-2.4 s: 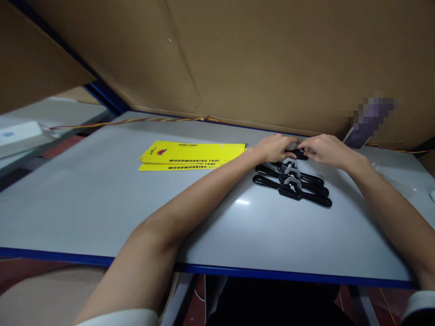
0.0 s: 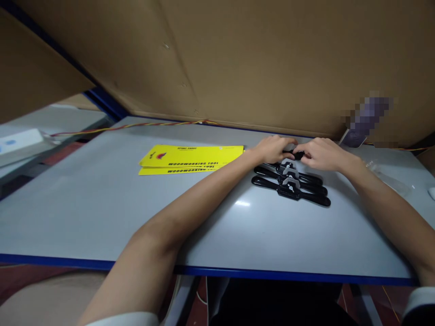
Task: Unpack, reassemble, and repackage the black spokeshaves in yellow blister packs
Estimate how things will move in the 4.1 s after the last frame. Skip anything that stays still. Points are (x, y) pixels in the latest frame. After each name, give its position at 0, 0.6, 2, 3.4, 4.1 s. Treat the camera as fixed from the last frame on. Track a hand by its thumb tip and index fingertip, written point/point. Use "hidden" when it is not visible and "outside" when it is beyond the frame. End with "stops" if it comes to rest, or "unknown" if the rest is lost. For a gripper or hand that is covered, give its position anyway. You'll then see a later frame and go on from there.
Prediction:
left hand: (293, 157)/(295, 145) (293, 157)/(295, 146) (284, 154)/(289, 152) (291, 151)/(293, 144) (291, 151)/(294, 144)
right hand: (305, 157)/(297, 158) (303, 152)/(296, 152) (301, 153)/(296, 148) (300, 151)/(293, 148) (297, 153)/(300, 153)

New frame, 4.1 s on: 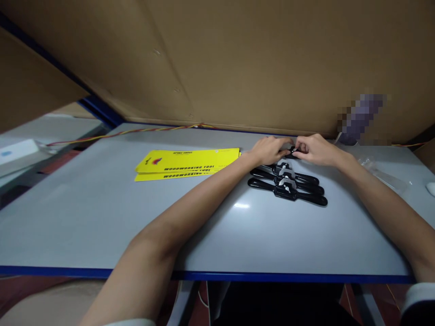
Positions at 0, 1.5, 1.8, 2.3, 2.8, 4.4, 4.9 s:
black spokeshave: (292, 152) (289, 152) (290, 152) (288, 145) (288, 132) (300, 149) (295, 146)
clear plastic blister shell: (382, 173) (362, 166) (361, 153) (286, 134) (288, 128) (299, 148) (293, 145)
left hand: (287, 151)/(291, 143) (278, 155)/(276, 145) (273, 152)/(270, 149) (273, 147)/(273, 142) (278, 125)/(267, 115) unknown
right hand: (293, 152)/(296, 152) (363, 167)/(369, 158) (359, 143)/(362, 141) (294, 134)/(295, 133) (298, 126)/(293, 145) (301, 145)/(303, 136) (290, 149)/(291, 138)

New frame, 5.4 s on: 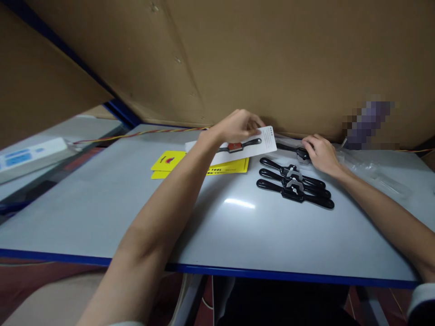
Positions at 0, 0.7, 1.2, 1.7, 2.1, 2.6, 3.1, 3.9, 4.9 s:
black spokeshave: (302, 153) (301, 153) (295, 152) (296, 152) (294, 149) (296, 146) (300, 149) hidden hidden
clear plastic blister shell: (302, 152) (301, 152) (296, 151) (298, 150) (296, 149) (298, 147) (301, 150) (283, 150) (283, 148)
yellow backing card: (233, 147) (231, 143) (247, 143) (246, 145) (244, 148) (250, 143) (262, 144) (278, 147) (281, 146)
left hand: (259, 133)/(263, 131) (262, 141)/(262, 136) (279, 145)/(278, 139) (285, 146)/(271, 141) (282, 148)/(267, 143) (231, 133)/(217, 138) (244, 146)/(234, 136) (258, 147)/(252, 140) (255, 143)/(248, 137)
right hand: (304, 142)/(300, 144) (304, 142)/(299, 144) (300, 142)/(291, 142) (316, 155)/(314, 156) (315, 148)/(310, 150) (317, 148)/(313, 149) (316, 143)/(310, 148) (303, 152)/(312, 154) (304, 152)/(310, 155)

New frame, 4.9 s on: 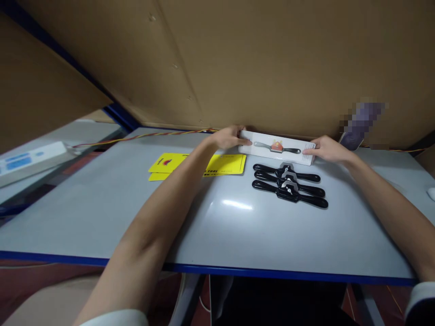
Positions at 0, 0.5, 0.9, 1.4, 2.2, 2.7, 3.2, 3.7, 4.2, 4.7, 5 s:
black spokeshave: (286, 172) (286, 172) (286, 172) (287, 173) (286, 170) (289, 161) (306, 154) (309, 160) (304, 161) (299, 163) (299, 164)
clear plastic blister shell: (279, 149) (273, 139) (275, 147) stops
clear plastic blister shell: (374, 176) (374, 176) (362, 172) (350, 168) (283, 162) (284, 152) (302, 150) (301, 160) (294, 160) (296, 164) (296, 165)
yellow backing card: (276, 148) (272, 139) (273, 148) stops
left hand: (251, 145)/(244, 139) (253, 143)/(249, 134) (253, 135)/(252, 137) (257, 170)/(264, 170) (259, 167)/(267, 165) (270, 156)/(273, 156) (225, 128)/(227, 138) (241, 158)/(236, 155) (241, 152)/(237, 148) (242, 151)/(239, 150) (238, 148)/(239, 146)
right hand: (299, 153)/(305, 156) (304, 147)/(293, 138) (322, 150)/(315, 140) (355, 170)/(353, 159) (296, 173)/(290, 154) (296, 170)/(287, 146) (306, 166)/(296, 155) (306, 171)/(310, 171) (297, 168)/(298, 165) (297, 170)/(289, 150) (301, 167)/(290, 144)

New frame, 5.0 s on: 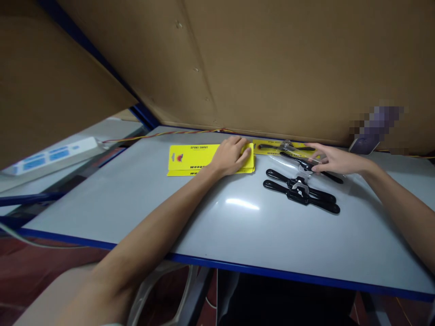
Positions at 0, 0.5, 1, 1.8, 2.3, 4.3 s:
black spokeshave: (309, 166) (308, 165) (306, 164) (306, 164) (306, 164) (299, 161)
clear plastic blister shell: (311, 167) (307, 165) (305, 164) (304, 164) (304, 164) (301, 162)
yellow backing card: (211, 157) (215, 145) (235, 155) (232, 154) (231, 160) (261, 151)
left hand: (250, 148)/(250, 146) (254, 147)/(261, 130) (263, 164)/(264, 154) (270, 161)/(266, 145) (270, 161)/(264, 149) (251, 143)/(235, 146)
right hand: (312, 169)/(301, 146) (305, 155)/(304, 157) (303, 154)/(300, 156) (304, 153)/(301, 156) (305, 153)/(303, 154) (315, 163)/(313, 163)

